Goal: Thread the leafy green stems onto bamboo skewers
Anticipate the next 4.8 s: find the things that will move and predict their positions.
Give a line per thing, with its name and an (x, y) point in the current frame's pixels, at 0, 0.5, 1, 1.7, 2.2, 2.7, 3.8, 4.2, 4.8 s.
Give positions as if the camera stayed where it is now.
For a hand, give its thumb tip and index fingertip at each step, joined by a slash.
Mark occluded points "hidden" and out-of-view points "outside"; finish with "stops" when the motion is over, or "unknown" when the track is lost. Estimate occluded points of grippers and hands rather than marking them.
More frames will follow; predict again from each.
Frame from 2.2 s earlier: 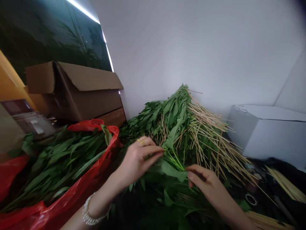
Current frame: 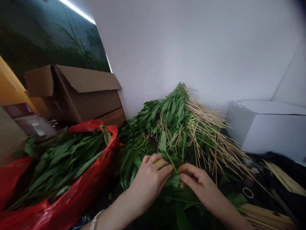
leafy green stem: (174, 169) (171, 173) (175, 164) (171, 171) (168, 173) (167, 173) (169, 171) (167, 173) (171, 173)
bunch of plucked green leaves: hidden hidden (127, 157) (143, 150) (145, 178) (150, 175) (145, 181) (139, 176) (135, 173)
left hand: (173, 173)/(174, 173) (158, 164)/(163, 167) (136, 139)/(138, 141) (164, 170)/(162, 172) (152, 160)/(154, 164) (165, 176)/(166, 166) (152, 156)/(154, 159) (151, 154)/(154, 159) (163, 178)/(164, 181)
right hand: (180, 175)/(178, 177) (175, 178)/(175, 181) (186, 172)/(181, 172) (183, 180)/(174, 174) (181, 184)/(173, 180) (181, 187)/(174, 182) (182, 177)/(177, 172) (184, 180)/(176, 171) (180, 177)/(177, 166)

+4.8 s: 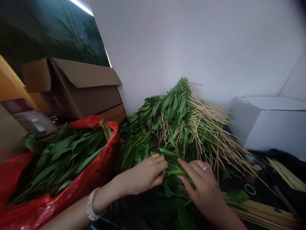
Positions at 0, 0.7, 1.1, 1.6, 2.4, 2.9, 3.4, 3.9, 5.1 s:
leafy green stem: hidden hidden hidden hidden hidden hidden hidden (186, 174) (177, 161)
bunch of plucked green leaves: (136, 169) (131, 166) (142, 164) (141, 172) (139, 170) (135, 166) (139, 158) (139, 158) hidden
left hand: (164, 174)/(165, 177) (138, 135)/(138, 140) (171, 173)/(170, 175) (144, 149)/(146, 154) (170, 181)/(172, 179) (147, 141)/(148, 147) (144, 133)/(137, 126) (147, 135)/(145, 125) (153, 152)/(156, 152)
right hand: (182, 174)/(179, 162) (186, 172)/(183, 178) (182, 176)/(180, 184) (184, 175)/(186, 187) (182, 183)/(175, 190) (187, 168)/(185, 180) (201, 160)/(194, 161) (201, 178)/(202, 183) (194, 168)/(188, 165)

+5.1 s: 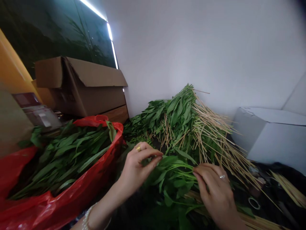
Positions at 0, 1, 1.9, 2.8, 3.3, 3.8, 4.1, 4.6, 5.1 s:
leafy green stem: (181, 167) (178, 171) (178, 168) (177, 154) (166, 155) (162, 157) (156, 149) (162, 154) (163, 153)
torn green leaf: hidden hidden (125, 160) (127, 181) hidden hidden hidden hidden hidden
left hand: (159, 157)/(162, 156) (171, 170)/(170, 173) (127, 140)/(127, 140) (129, 157)/(129, 160) unknown
right hand: (198, 176)/(193, 173) (193, 186)/(184, 180) (191, 176)/(189, 172) (197, 160)/(195, 152) (182, 163)/(181, 157) (177, 161)/(174, 157) (172, 155)/(170, 154) (171, 156)/(168, 160) (173, 154)/(170, 156)

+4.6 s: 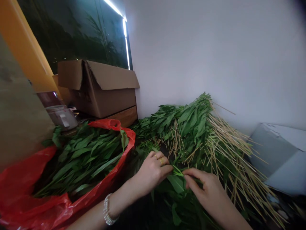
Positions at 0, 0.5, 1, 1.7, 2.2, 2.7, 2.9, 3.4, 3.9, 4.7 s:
leafy green stem: (176, 172) (177, 170) (177, 173) (178, 177) (180, 177) (179, 182) (178, 182) (181, 176) (182, 172) (181, 179)
bunch of plucked green leaves: hidden hidden hidden (158, 151) (148, 161) (147, 165) (151, 157) (155, 176) (156, 168) (154, 174)
left hand: (172, 171)/(172, 170) (173, 170)/(172, 169) (174, 174)/(173, 173) (164, 164)/(166, 166) (173, 173)/(177, 170) (173, 184)/(173, 184) (173, 180)/(173, 183) (161, 150)/(161, 157) (154, 142)/(156, 148) (176, 180)/(174, 179)
right hand: (186, 176)/(182, 179) (188, 174)/(183, 175) (187, 175)/(184, 177) (188, 184)/(186, 186) (190, 184)/(187, 183) (189, 187)/(184, 184) (186, 187)/(183, 185) (192, 182)/(190, 185) (195, 179)/(190, 180) (190, 186)/(184, 180)

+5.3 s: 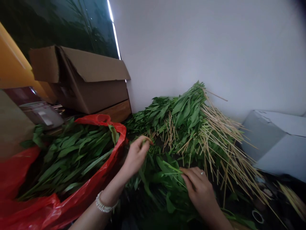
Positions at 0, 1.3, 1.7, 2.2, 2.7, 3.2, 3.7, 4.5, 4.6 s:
leafy green stem: (173, 169) (176, 170) (174, 172) (175, 172) (173, 172) (179, 173) (182, 178) hidden hidden
bunch of plucked green leaves: (145, 172) hidden (143, 175) (156, 178) (147, 180) (159, 185) (172, 190) (140, 152) (143, 152)
left hand: (150, 143)/(154, 147) (167, 164)/(165, 168) (157, 140)/(155, 149) (160, 144)/(164, 150) (163, 146)/(165, 152) (175, 180)/(176, 178) (175, 167)/(171, 172) (145, 129)/(146, 131) (146, 132)/(146, 134)
right hand: (184, 176)/(180, 171) (184, 176)/(181, 178) (185, 175)/(181, 175) (185, 177)/(181, 176) (184, 177)/(181, 175) (184, 180)/(180, 183) (187, 177)/(184, 185) (190, 177)/(185, 174) (196, 175)/(190, 171)

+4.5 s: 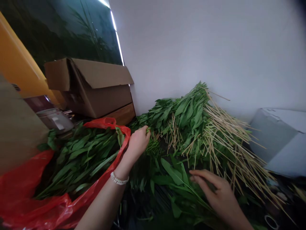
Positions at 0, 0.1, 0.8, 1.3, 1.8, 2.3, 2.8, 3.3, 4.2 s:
leafy green stem: (184, 184) (184, 184) (189, 186) (186, 167) (184, 166) (180, 160) (181, 165) (186, 174) (192, 157)
bunch of plucked green leaves: (145, 153) (147, 153) (149, 160) hidden hidden hidden hidden hidden hidden
left hand: (149, 131)/(150, 133) (150, 134)/(150, 135) (153, 137)/(149, 129) (158, 147)/(161, 145) (166, 172)/(170, 167) (165, 169)/(170, 166) (180, 169)/(183, 165) (182, 170)/(184, 170) (146, 149)/(148, 145)
right hand: (196, 178)/(190, 175) (201, 176)/(195, 172) (217, 204)/(218, 210) (208, 169)/(206, 169) (200, 170)/(195, 168) (198, 172)/(199, 174) (199, 179)/(193, 183) (193, 180)/(189, 174) (203, 169)/(194, 169)

